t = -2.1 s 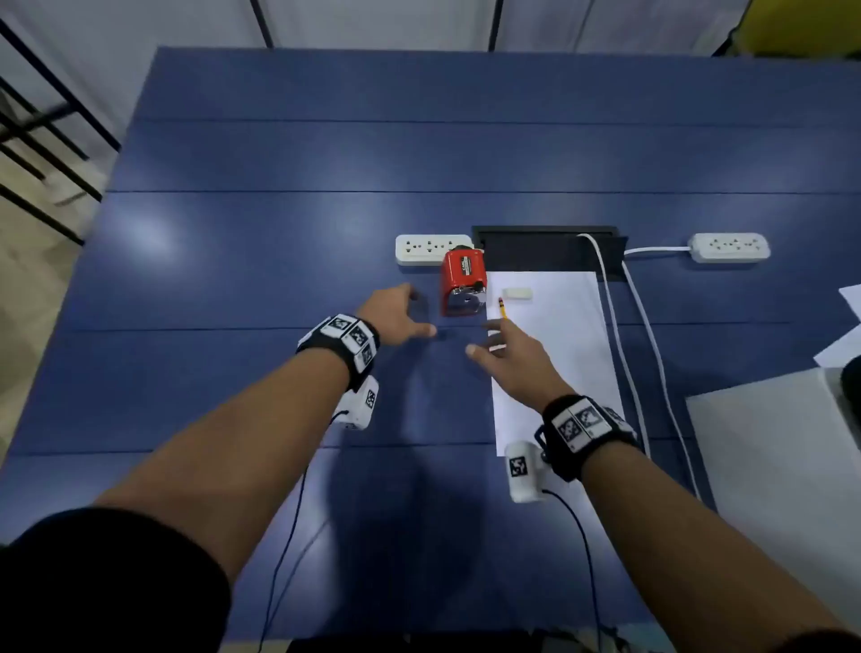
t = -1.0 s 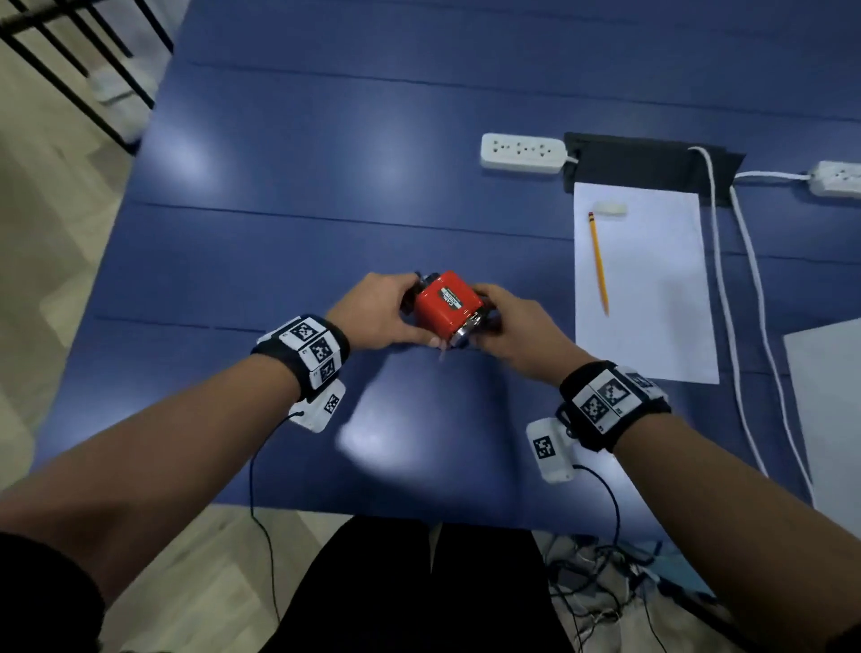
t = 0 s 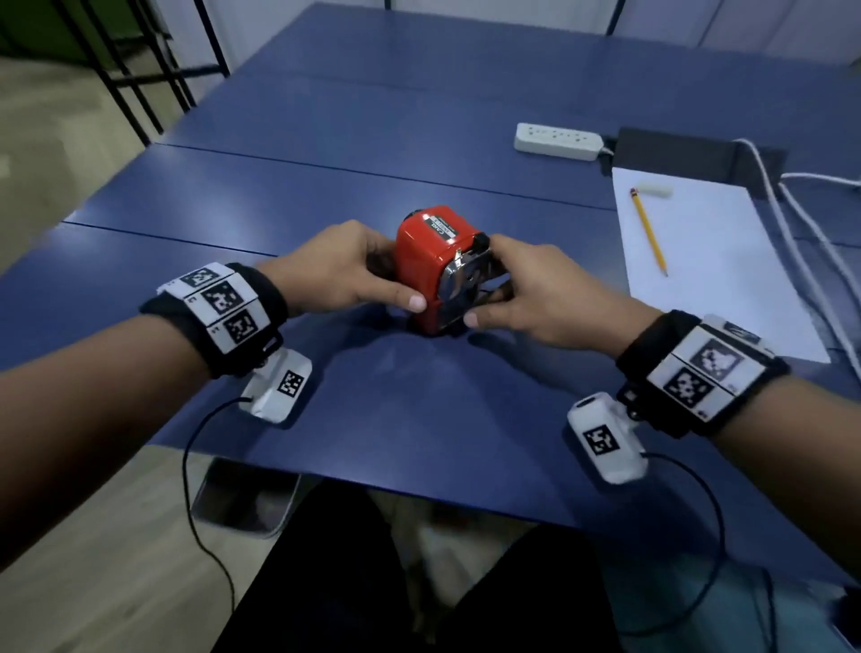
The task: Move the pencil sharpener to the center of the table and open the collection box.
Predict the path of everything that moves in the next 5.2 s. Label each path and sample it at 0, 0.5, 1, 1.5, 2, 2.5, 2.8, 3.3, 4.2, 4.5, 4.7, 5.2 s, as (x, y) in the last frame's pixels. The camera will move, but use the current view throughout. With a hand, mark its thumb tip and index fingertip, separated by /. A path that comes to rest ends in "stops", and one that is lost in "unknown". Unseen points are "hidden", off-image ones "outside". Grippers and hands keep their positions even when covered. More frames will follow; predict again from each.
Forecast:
red pencil sharpener: (441, 268) (427, 318) (434, 320) (426, 316) (426, 315) (428, 313) (429, 314) (430, 317) (432, 320) stops
clear plastic collection box: (456, 307) hidden hidden hidden hidden hidden hidden hidden hidden hidden (472, 362) (480, 365)
left hand: (426, 309)/(419, 289) (393, 348)/(364, 353) (407, 378)/(461, 262) (409, 371)/(408, 236) (408, 367)/(407, 339) (404, 353)/(393, 335) (404, 353)/(394, 337) (401, 354)/(392, 356) (425, 372)/(446, 266) stops
right hand: (466, 324)/(466, 264) (430, 392)/(449, 291) (422, 382)/(455, 322) (440, 383)/(453, 316) (437, 381)/(458, 307) (447, 374)/(461, 306) (452, 369)/(463, 308) (457, 379)/(473, 314) (450, 379)/(471, 316) (449, 383)/(474, 317) (459, 386)/(485, 322) (473, 391)/(498, 325)

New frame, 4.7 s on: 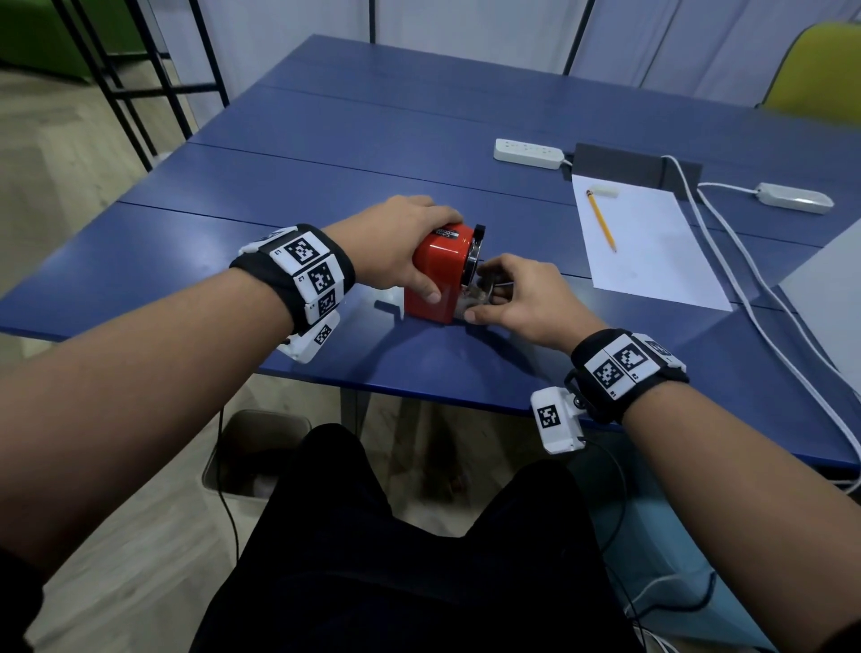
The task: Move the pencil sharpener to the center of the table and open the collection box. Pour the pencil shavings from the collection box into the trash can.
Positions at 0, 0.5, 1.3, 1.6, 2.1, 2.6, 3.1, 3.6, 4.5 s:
red pencil sharpener: (441, 273) (443, 276) (442, 262) (436, 249) stops
clear plastic collection box: (474, 302) (479, 305) (491, 330) (463, 337) (409, 348) (296, 370) (264, 416) (240, 452) (268, 442)
left hand: (440, 302)/(454, 225) (437, 303)/(457, 227) (425, 282)/(462, 212) (406, 261)/(409, 175) (398, 380)/(400, 303) (288, 405)/(287, 330) (246, 458)/(247, 382) (213, 496)/(228, 407) (209, 426)/(201, 419)
right hand: (465, 318)/(481, 275) (475, 323)/(492, 277) (493, 356)/(513, 306) (467, 363)/(483, 312) (416, 375)/(427, 321) (309, 411)/(320, 317) (290, 399)/(286, 416) (258, 439)/(261, 451) (272, 439)/(284, 437)

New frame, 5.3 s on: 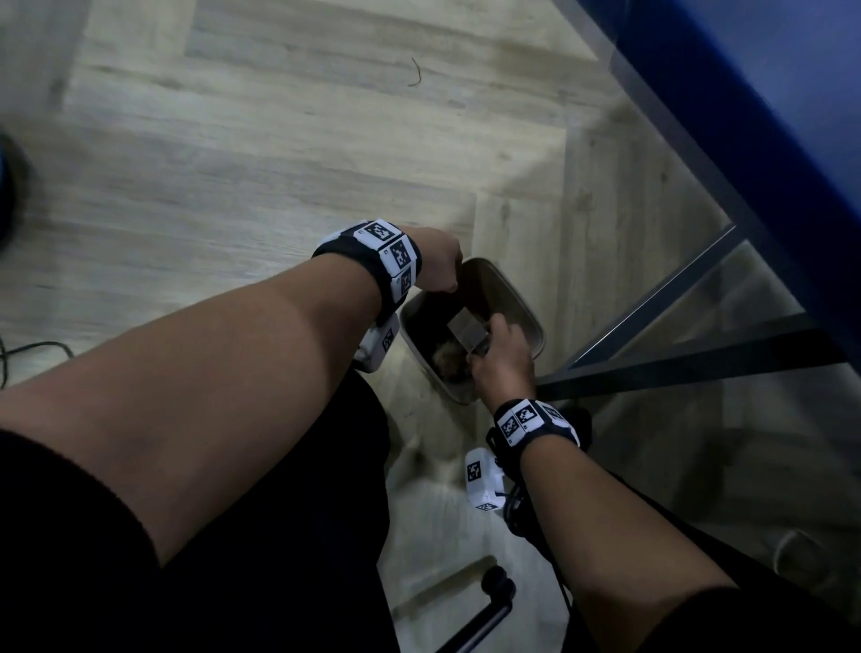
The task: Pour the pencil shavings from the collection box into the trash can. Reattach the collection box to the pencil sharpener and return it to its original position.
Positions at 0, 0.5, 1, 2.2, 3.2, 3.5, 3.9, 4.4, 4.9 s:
clear plastic collection box: (468, 330) (472, 321) (466, 321) (526, 341) hidden hidden hidden hidden hidden
left hand: (452, 282)/(443, 275) (463, 285)/(446, 275) (471, 282)/(452, 274) (475, 360)/(562, 279) unknown
right hand: (472, 360)/(484, 334) (479, 347)/(491, 321) (476, 349)/(487, 320) (547, 334)/(533, 350) unknown

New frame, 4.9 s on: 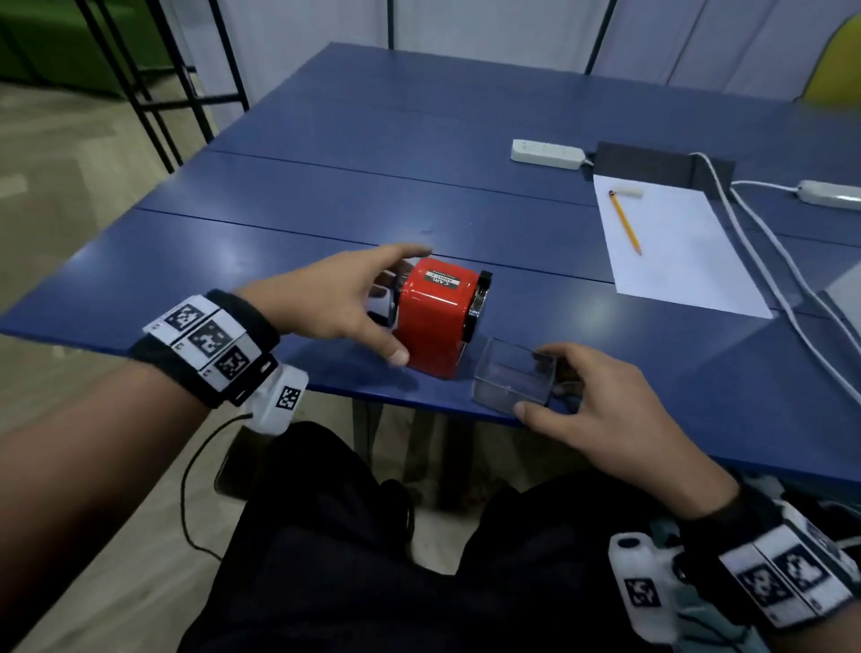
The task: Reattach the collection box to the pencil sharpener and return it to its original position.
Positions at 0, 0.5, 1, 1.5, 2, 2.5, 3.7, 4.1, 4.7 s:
clear plastic collection box: (514, 377) (499, 351) (489, 347) (486, 347) (479, 350) (464, 365) (455, 371) (454, 366) (452, 363)
left hand: (406, 367)/(434, 256) (413, 370)/(433, 302) (414, 369)/(432, 305) (415, 371)/(432, 305) (406, 367)/(431, 314) (402, 359)/(469, 262) (404, 353)/(462, 283) stops
right hand: (518, 410)/(533, 356) (502, 380)/(516, 326) (486, 372)/(496, 324) (479, 371)/(489, 321) (469, 377)/(488, 327) (457, 400)/(486, 335) (456, 387)/(478, 339) (464, 367)/(488, 366) (462, 360)/(480, 361)

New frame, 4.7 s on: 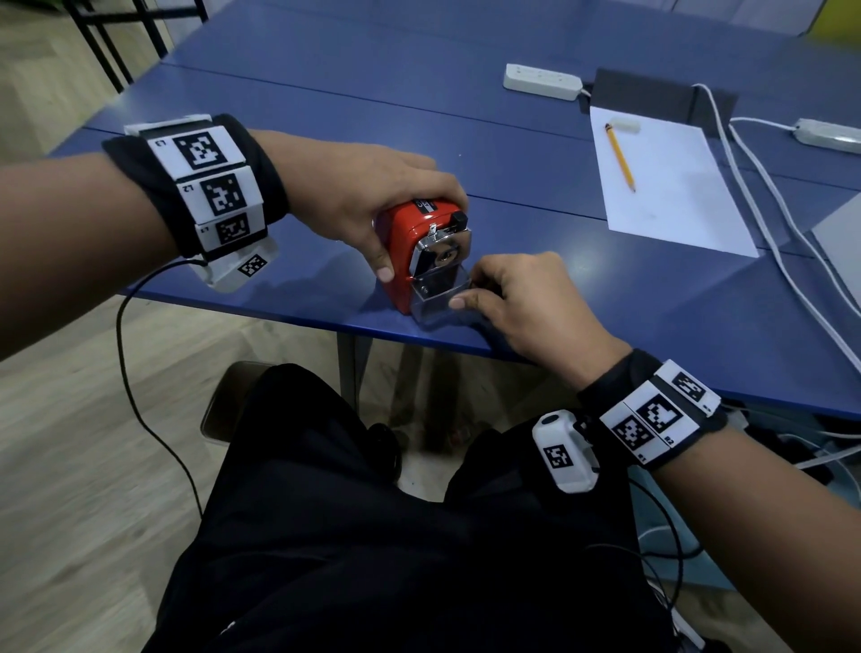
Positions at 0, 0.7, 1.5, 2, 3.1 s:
red pencil sharpener: (424, 254) (424, 253) (414, 249) (464, 218) (578, 93)
clear plastic collection box: (441, 295) (430, 285) (409, 291) (454, 261) (566, 118)
left hand: (390, 279)/(452, 213) (390, 280)/(453, 211) (394, 323)/(390, 235) (430, 280)/(443, 204) (437, 272)/(453, 221)
right hand: (452, 291)/(470, 294) (441, 280)/(467, 289) (425, 306)/(452, 252) (451, 270)/(483, 193) (567, 115)/(594, 78)

